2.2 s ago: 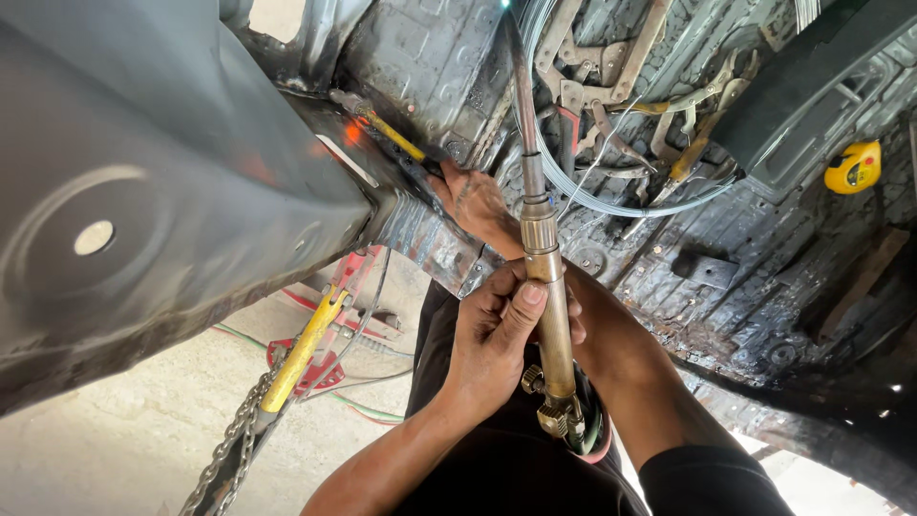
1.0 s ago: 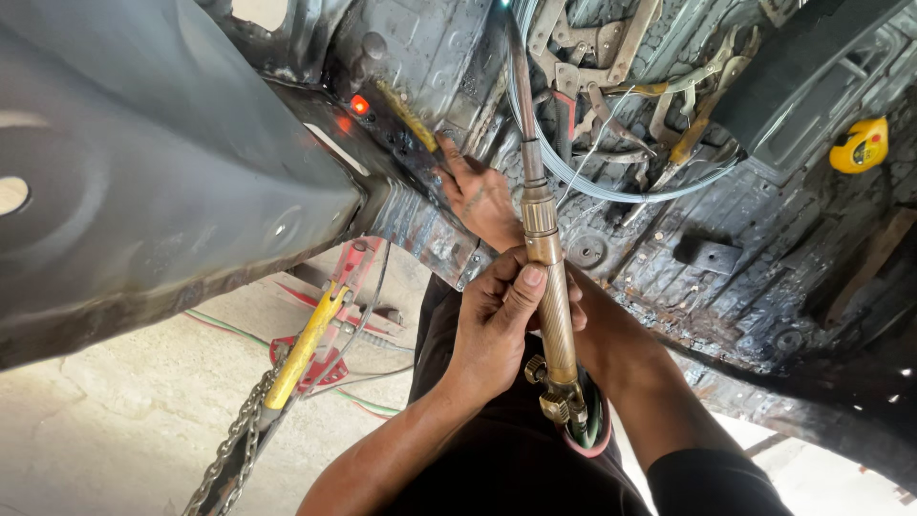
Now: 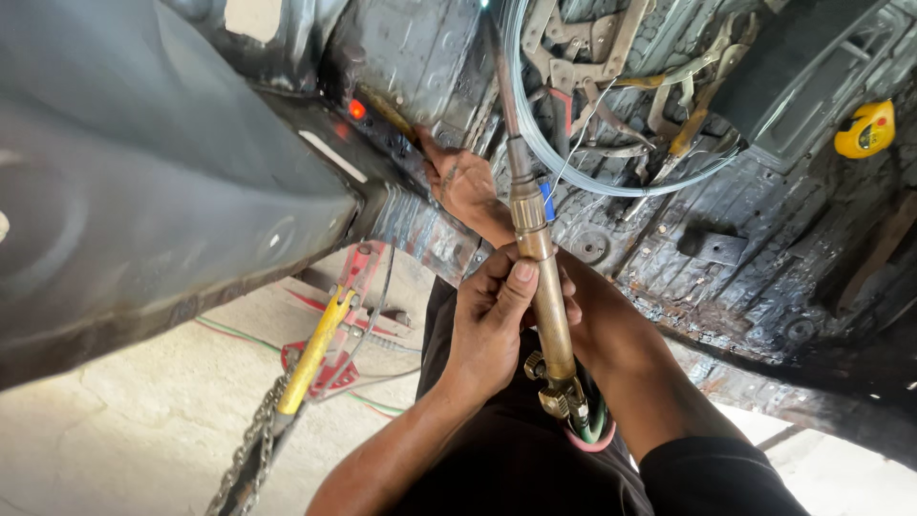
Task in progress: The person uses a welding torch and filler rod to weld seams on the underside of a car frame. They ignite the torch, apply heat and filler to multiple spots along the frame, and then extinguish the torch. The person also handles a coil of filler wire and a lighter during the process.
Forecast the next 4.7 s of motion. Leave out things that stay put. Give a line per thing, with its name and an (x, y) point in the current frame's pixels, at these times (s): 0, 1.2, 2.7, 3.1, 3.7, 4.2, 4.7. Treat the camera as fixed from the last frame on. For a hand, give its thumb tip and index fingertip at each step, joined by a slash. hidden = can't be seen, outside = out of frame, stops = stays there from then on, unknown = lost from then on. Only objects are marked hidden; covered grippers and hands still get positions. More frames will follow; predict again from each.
brass welding torch with hoses: (536, 247) (552, 236) (804, 325) (857, 314) (820, 275) (858, 163) (883, 49)
yellow-handled hammer: (393, 118) (441, 166) (591, 127) stops
short bent filler rod: (579, 140) (593, 131) (479, 200) hidden hidden hidden hidden
left hand: (524, 269)/(552, 255) (541, 254)/(567, 251) (491, 234)/(501, 226) (491, 222)/(497, 219) (471, 240)/(477, 243) (500, 275)/(503, 273) (402, 326)/(405, 319)
right hand: (421, 166)/(414, 130) (471, 217)/(462, 184) outside/(826, 432) outside/(915, 449) outside outside outside

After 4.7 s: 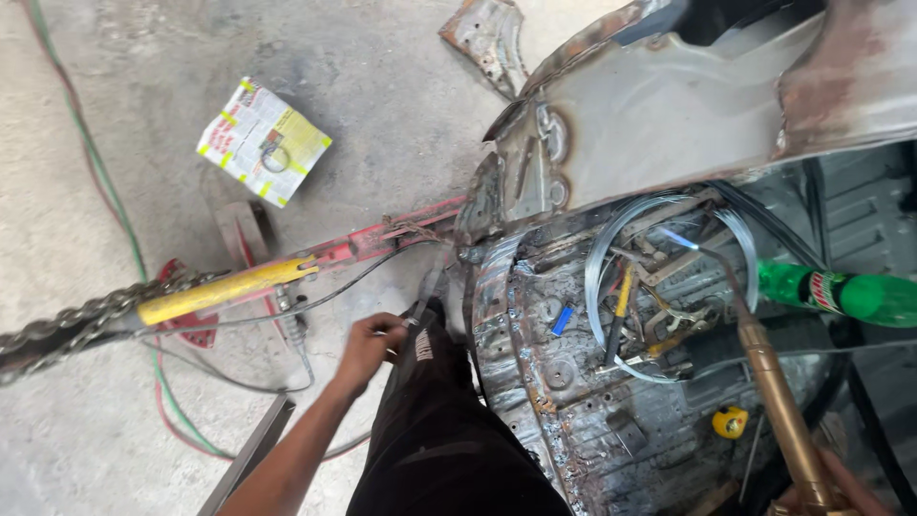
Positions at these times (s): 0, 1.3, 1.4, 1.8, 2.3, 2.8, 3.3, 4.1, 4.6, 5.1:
brass welding torch with hoses: (771, 387) (722, 310) (673, 290) (607, 253) (578, 240) stops
short bent filler rod: hidden (517, 299) (525, 283) (518, 248) (511, 242) stops
left hand: (402, 329)/(407, 327) (513, 317)/(514, 315) (522, 304)/(523, 302) (524, 256)/(526, 256) (517, 249)/(521, 250) (521, 250)/(526, 250) (517, 253)/(521, 251) (514, 254)/(516, 251) (511, 249)/(515, 250) (508, 249)/(513, 251)
right hand: (797, 473)/(846, 431) (716, 422)/(719, 351) (666, 390)/(676, 329) (609, 325)/(614, 271) (582, 301)/(585, 258) stops

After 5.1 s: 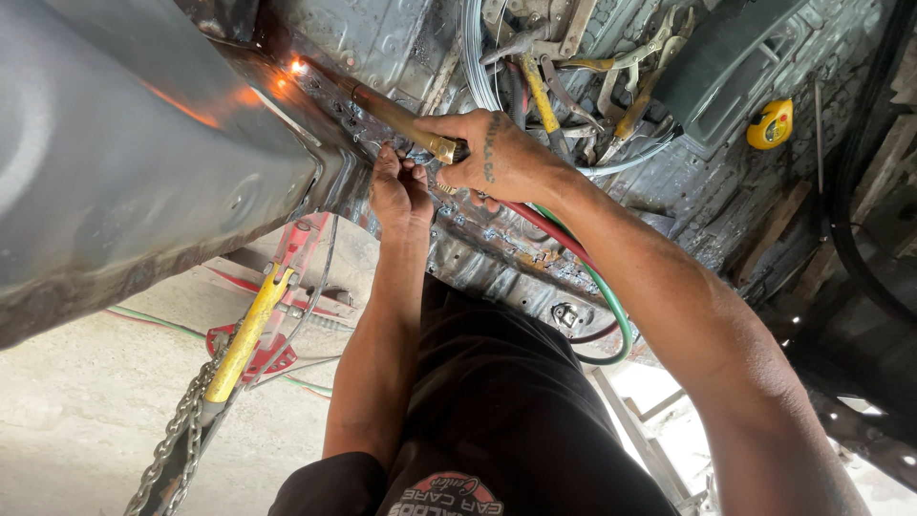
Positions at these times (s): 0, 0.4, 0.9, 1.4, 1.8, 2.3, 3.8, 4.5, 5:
brass welding torch with hoses: (388, 112) (386, 113) (384, 112) (383, 110) (383, 110) (383, 111) (512, 147) (709, 222) (589, 275)
short bent filler rod: (372, 139) (372, 141) (371, 139) (372, 137) (372, 136) (371, 136) (366, 118) (377, 137) (377, 137)
left hand: (379, 144)/(387, 139) (383, 148)/(388, 140) (379, 145)/(387, 140) (381, 144)/(389, 140) (379, 140)/(388, 135) (380, 142)/(388, 137) (376, 120)/(386, 119) (463, 274)/(465, 285) (489, 375)/(487, 376)
right hand: (444, 179)/(419, 118) (441, 179)/(419, 119) (439, 181)/(416, 120) (422, 165)/(414, 124) (421, 165)/(413, 124) (422, 167)/(412, 125) (559, 261)/(559, 183) (684, 361)/(719, 288) (515, 416)/(579, 358)

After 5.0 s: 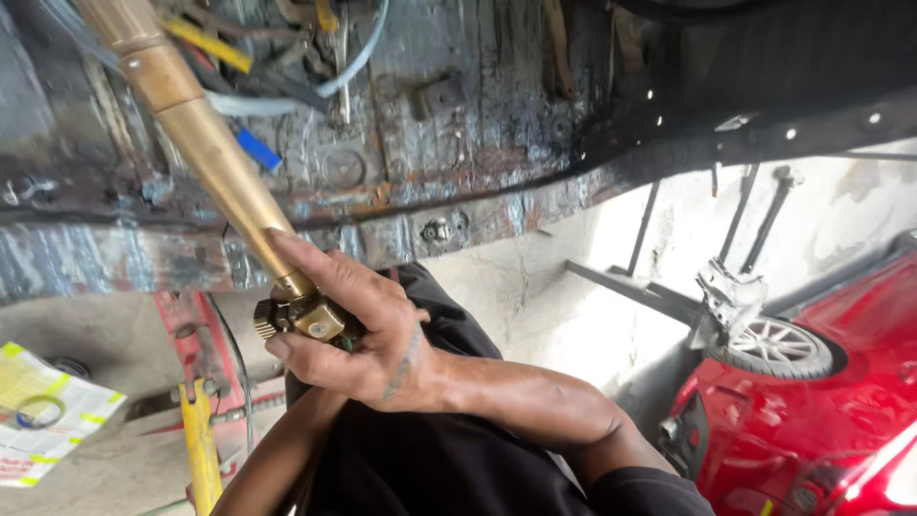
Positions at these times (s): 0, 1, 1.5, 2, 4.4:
brass welding torch with hoses: (201, 143) (508, 204) (398, 294) (252, 273) outside
left hand: (411, 337)/(415, 339) (376, 341)/(386, 325) (385, 331)/(404, 298) (426, 298)/(446, 280) (276, 171)/(256, 152)
right hand: (288, 351)/(290, 241) (499, 409)/(540, 309) (446, 493)/(489, 349) (362, 456)/(392, 276) outside

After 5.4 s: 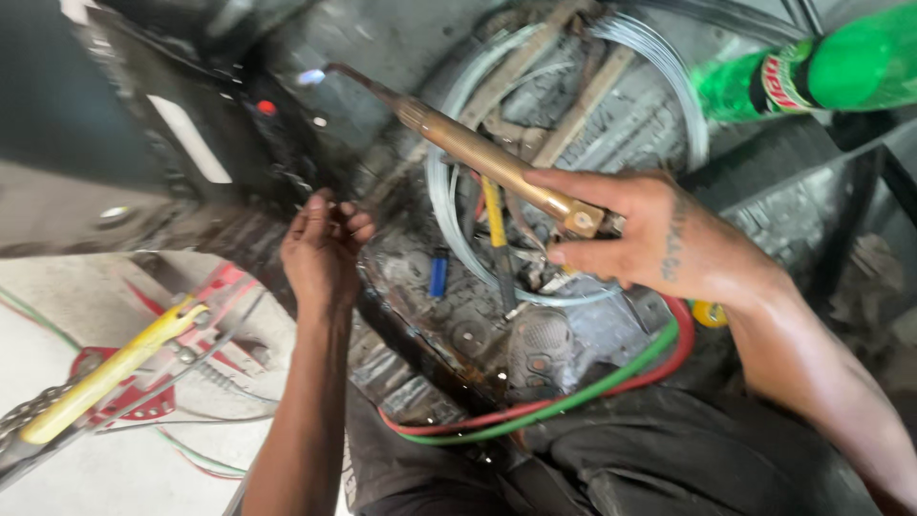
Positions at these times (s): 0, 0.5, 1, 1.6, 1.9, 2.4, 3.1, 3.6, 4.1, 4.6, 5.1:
brass welding torch with hoses: (480, 155) (546, 133) (606, 178) (591, 169) (558, 182) (638, 171) (697, 188) (684, 182) stops
long strand of filler wire: hidden hidden hidden hidden hidden hidden (431, 126) (424, 138) (410, 104) (445, 91) (363, 43)
left hand: (313, 202)/(334, 198) (453, 226)/(440, 210) (445, 221)/(434, 218) (452, 208)/(450, 208) (578, 268)/(589, 276) (583, 268)/(581, 267) (427, 196)/(422, 199) (443, 243)/(452, 246) (427, 223)/(436, 223) (455, 261)/(465, 268) (393, 191)/(408, 200)
right hand: (564, 261)/(538, 169) (640, 273)/(619, 166) (675, 309)/(659, 201) (645, 292)/(636, 189) (607, 284)/(595, 207) (684, 252)/(671, 206) (722, 251)/(723, 223) (531, 318)/(524, 297) (531, 310)/(531, 303) (531, 312)/(535, 302) (533, 310)/(538, 299)

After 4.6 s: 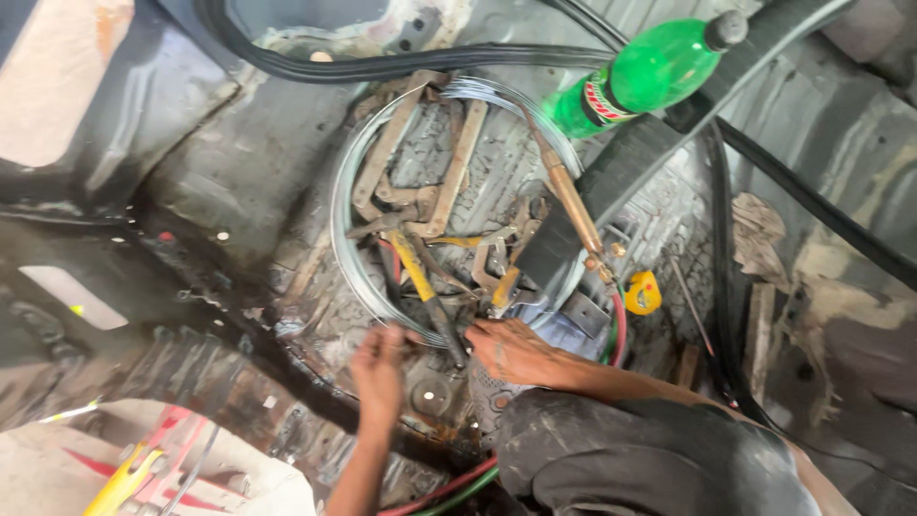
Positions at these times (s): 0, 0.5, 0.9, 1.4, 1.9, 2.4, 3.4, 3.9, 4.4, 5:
long strand of filler wire: (338, 179) (245, 162) (369, 228) (319, 95) (302, 81) (281, 74) (381, 97) hidden outside outside
left hand: (392, 327)/(404, 330) (309, 281)/(327, 285) (406, 332)/(422, 330) (339, 306)/(352, 296) (317, 315)/(327, 303) (313, 329)/(325, 318) (319, 453)/(325, 426) outside outside outside
right hand: (479, 352)/(480, 342) (481, 351)/(482, 338) (483, 349)/(481, 338) (483, 350)/(485, 343) (483, 355)/(480, 344) (479, 344)/(488, 349) outside unknown

